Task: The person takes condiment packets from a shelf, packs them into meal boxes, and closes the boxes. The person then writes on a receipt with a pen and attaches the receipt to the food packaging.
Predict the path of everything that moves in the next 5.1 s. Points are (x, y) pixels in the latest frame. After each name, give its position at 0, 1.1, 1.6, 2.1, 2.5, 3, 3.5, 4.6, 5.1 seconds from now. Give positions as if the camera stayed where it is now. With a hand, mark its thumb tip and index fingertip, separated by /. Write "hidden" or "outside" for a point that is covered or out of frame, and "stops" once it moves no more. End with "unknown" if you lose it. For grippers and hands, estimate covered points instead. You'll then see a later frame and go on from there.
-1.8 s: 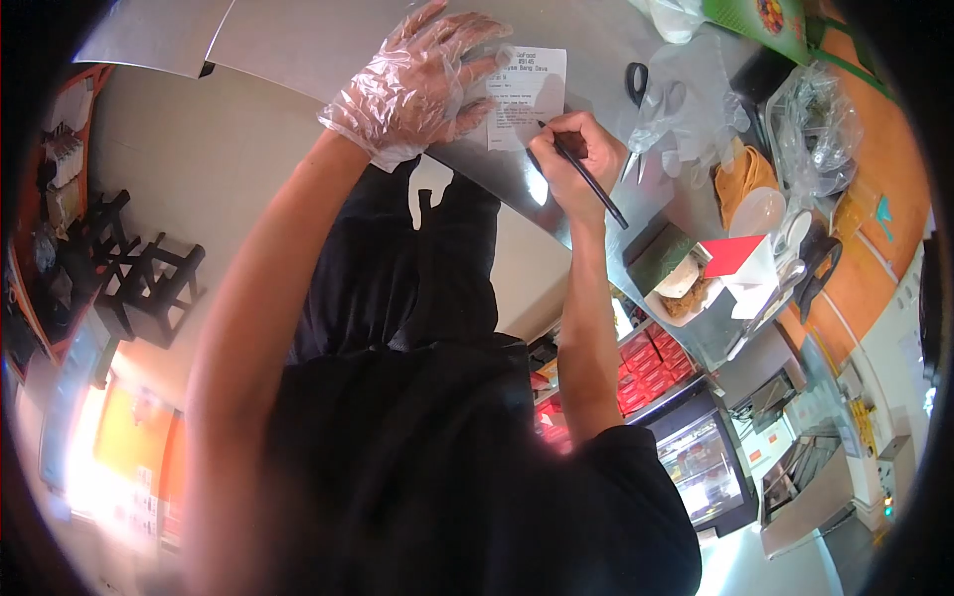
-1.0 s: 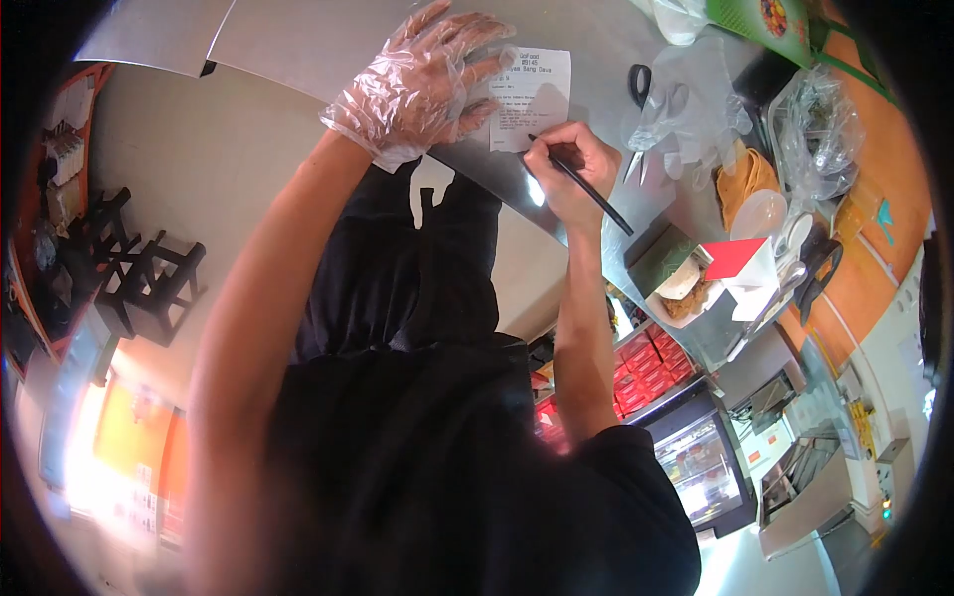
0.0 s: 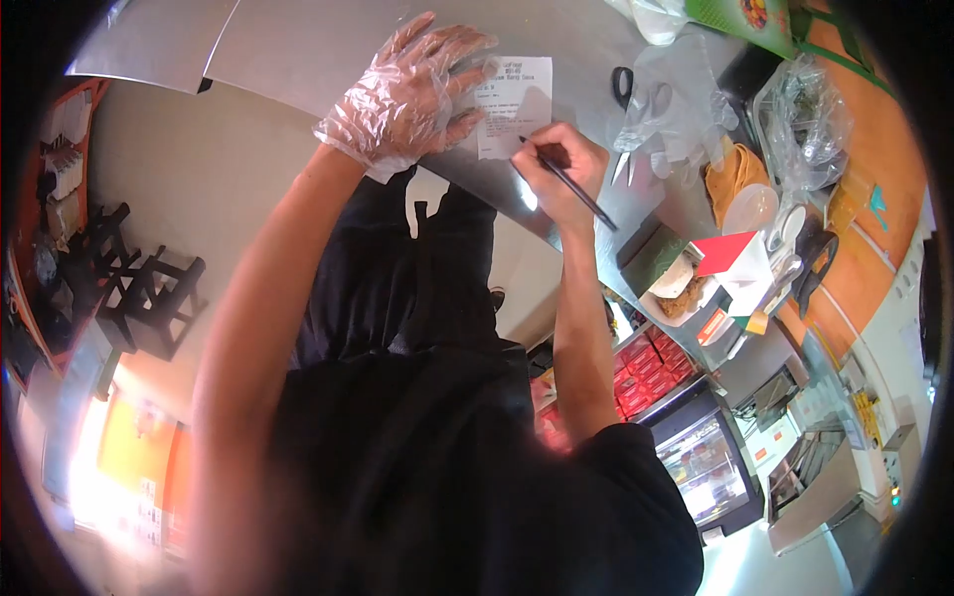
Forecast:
black pen: (569, 183) hidden (593, 51) stops
printed paper receipt: (514, 107) (530, 109) (501, 116) (453, 87) (338, 32) outside outside hidden outside
red meal box: (681, 279) (681, 279) (681, 279) (681, 279) (681, 279) (681, 279) (681, 279) (661, 264) (662, 265)
left hand: (474, 113)/(492, 69) (482, 105)/(504, 53) (432, 86)/(445, 58) (431, 61)/(428, 52) (311, 17)/outside unknown
right hand: (520, 150)/(533, 150) (581, 126)/(609, 106) (497, 146)/(549, 99) (577, 261)/(592, 236) (686, 349)/(690, 338) (656, 314)/(667, 300) (653, 336)/(661, 329) (681, 333)/(714, 317) (701, 319)/(688, 293)

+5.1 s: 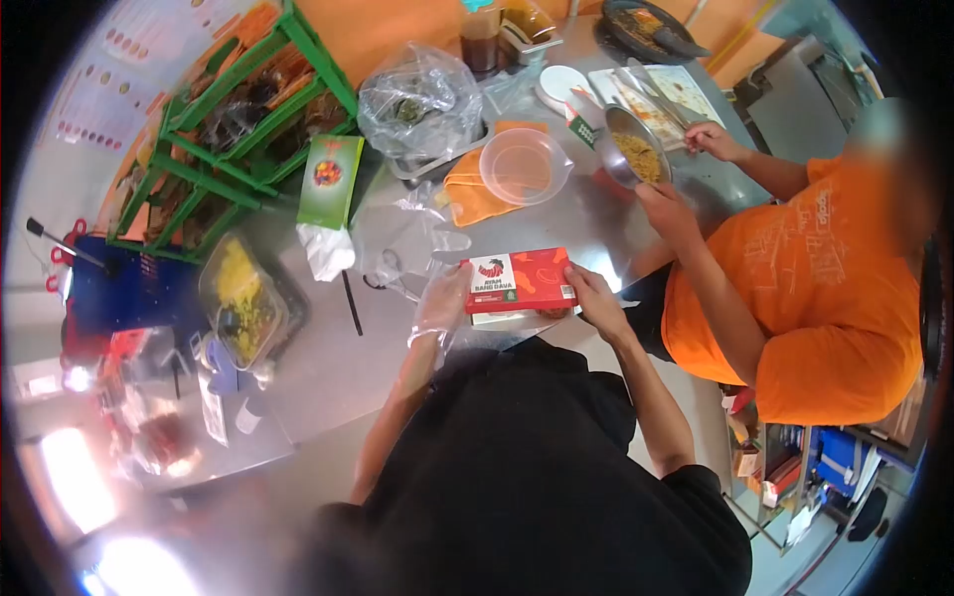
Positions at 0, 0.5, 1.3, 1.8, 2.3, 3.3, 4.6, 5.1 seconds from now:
red meal box: (519, 288) (518, 291) (520, 291) (538, 297) (338, 366) (325, 359) (328, 357) (335, 347)
left hand: (468, 265)/(474, 273) (486, 298)/(465, 282) (501, 334)/(507, 272) (517, 305)/(536, 274) (316, 392)/(305, 362) (312, 418)/(294, 394) (310, 399)/(290, 370) (316, 399)/(296, 365)
right hand: (566, 268)/(555, 267) (563, 284)/(563, 273) (544, 334)/(530, 292) (547, 321)/(539, 283) (357, 383)/(323, 363) (238, 394)/(238, 397) (322, 393)/(335, 397) (337, 395)/(316, 386)

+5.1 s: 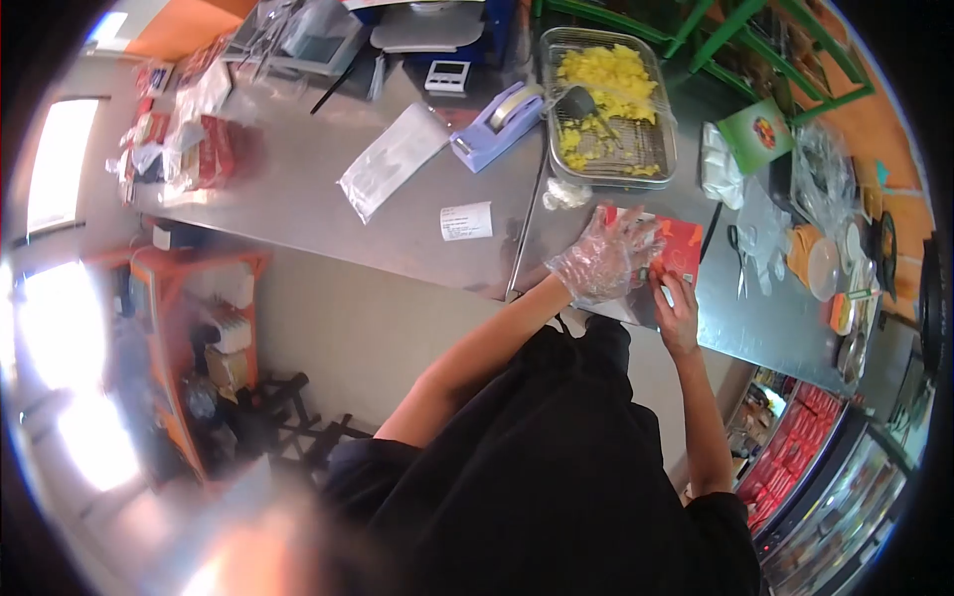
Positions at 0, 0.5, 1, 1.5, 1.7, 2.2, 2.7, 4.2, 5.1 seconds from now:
red meal box: (656, 244) (653, 238) (597, 259) (581, 245) stops
small white noodle box with yellow lettering: (841, 313) (841, 313) (841, 313) (841, 313) (841, 313) (850, 320) (838, 340) (814, 343) (815, 352)
left hand: (635, 284)/(661, 240) (641, 269)/(599, 209) (596, 268)/(574, 218) (573, 208)/(557, 177) (680, 234)/(662, 191) (869, 305)/(881, 275) (842, 320)/(856, 301) (822, 340)/(809, 337) (818, 352)/(804, 351)
right hand: (658, 298)/(653, 274) (686, 258)/(687, 250) (636, 290)/(654, 272) (712, 291)/(721, 281) (814, 341)/(823, 347) (849, 334)/(850, 330) (851, 342)/(856, 334) (822, 365)/(813, 359) (830, 368)/(819, 369)

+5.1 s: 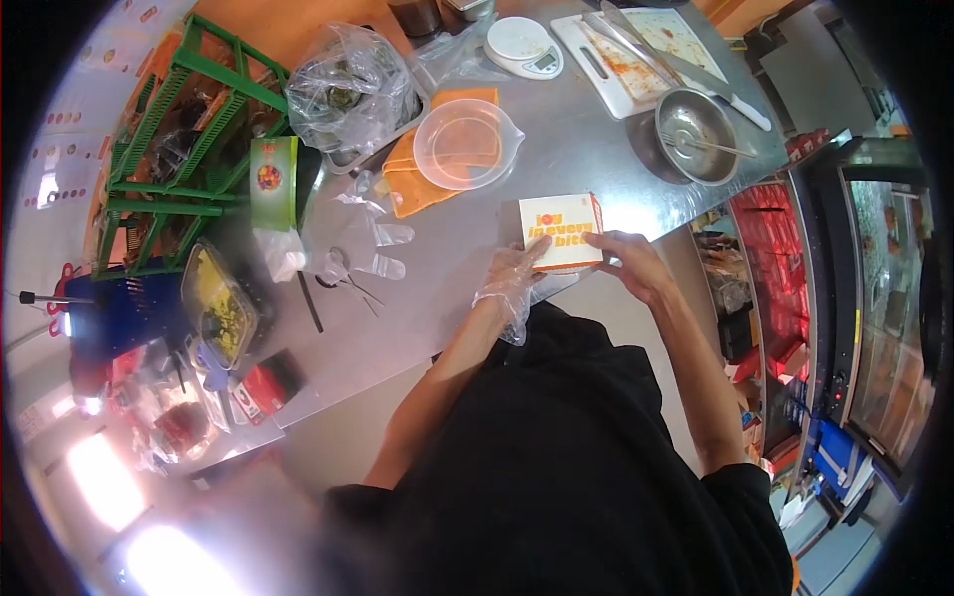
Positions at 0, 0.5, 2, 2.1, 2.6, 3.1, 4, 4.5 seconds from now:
small white noodle box with yellow lettering: (560, 232) (563, 234) (555, 241) (552, 246) (547, 243) (542, 238) (342, 493) (296, 503)
left hand: (547, 237)/(545, 247) (555, 238)/(548, 252) (551, 273)/(540, 284) (556, 276)/(546, 286) (544, 280)/(528, 278) (539, 236)/(511, 232) (330, 471)/(340, 466) (288, 497)/(288, 492)
right hand: (592, 234)/(590, 244) (593, 237)/(594, 248) (591, 242)/(589, 245) (587, 243)/(585, 246) (581, 249)/(586, 253) (574, 236)/(569, 220) (328, 479)/(317, 467) (275, 492)/(279, 487)

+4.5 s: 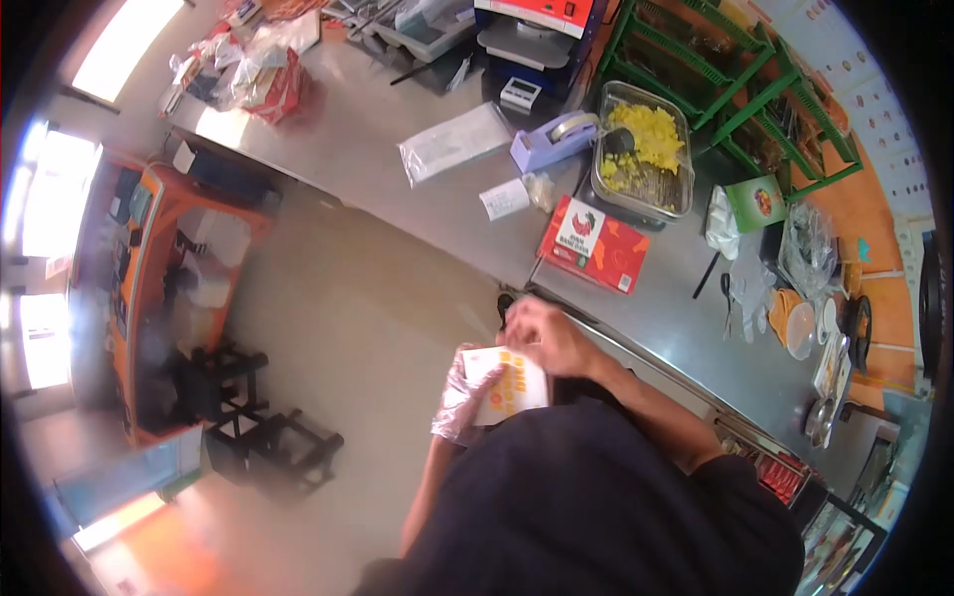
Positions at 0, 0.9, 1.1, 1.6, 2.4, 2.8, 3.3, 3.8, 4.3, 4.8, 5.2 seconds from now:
printed paper receipt: (504, 200) (504, 200) (504, 200) (504, 200) (504, 200) (504, 200) (504, 200) (491, 196) (421, 137) stops
small white noodle box with yellow lettering: (507, 384) (357, 154) (350, 151) (337, 140) (327, 137) (372, 141) (420, 120) (441, 152) stops
left hand: (504, 367)/(489, 355) (376, 183)/(365, 133) (366, 182)/(366, 135) (340, 159)/(349, 125) (321, 139)/(338, 126) (374, 156)/(386, 129) (432, 182)/(446, 147) (486, 201)/(474, 198) (419, 129)/(422, 124) (412, 158)/(415, 116) (412, 156)/(416, 138)
right hand: (506, 344)/(516, 345) (516, 153)/(522, 155) (532, 177)/(538, 179) (344, 143)/(350, 153) (330, 141)/(348, 147) (424, 161)/(436, 158) (537, 139)/(534, 143) (512, 148)/(513, 153) (472, 101)/(468, 109) (439, 116)/(442, 121) (436, 116)/(442, 121)

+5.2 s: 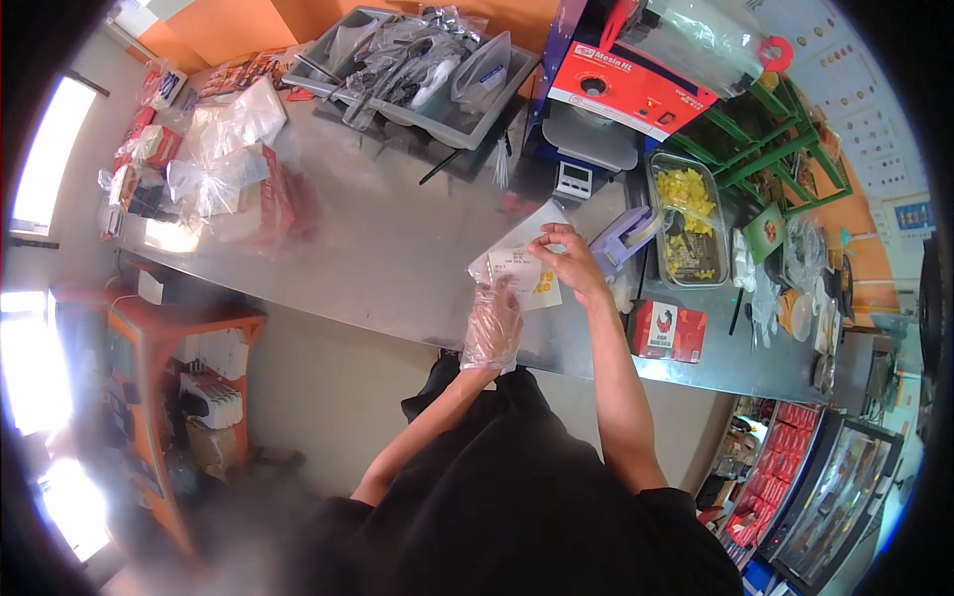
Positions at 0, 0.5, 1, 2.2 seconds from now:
left hand: (510, 299)/(507, 276) (526, 307)/(508, 284) (518, 307)/(509, 284) (527, 312)/(485, 281)

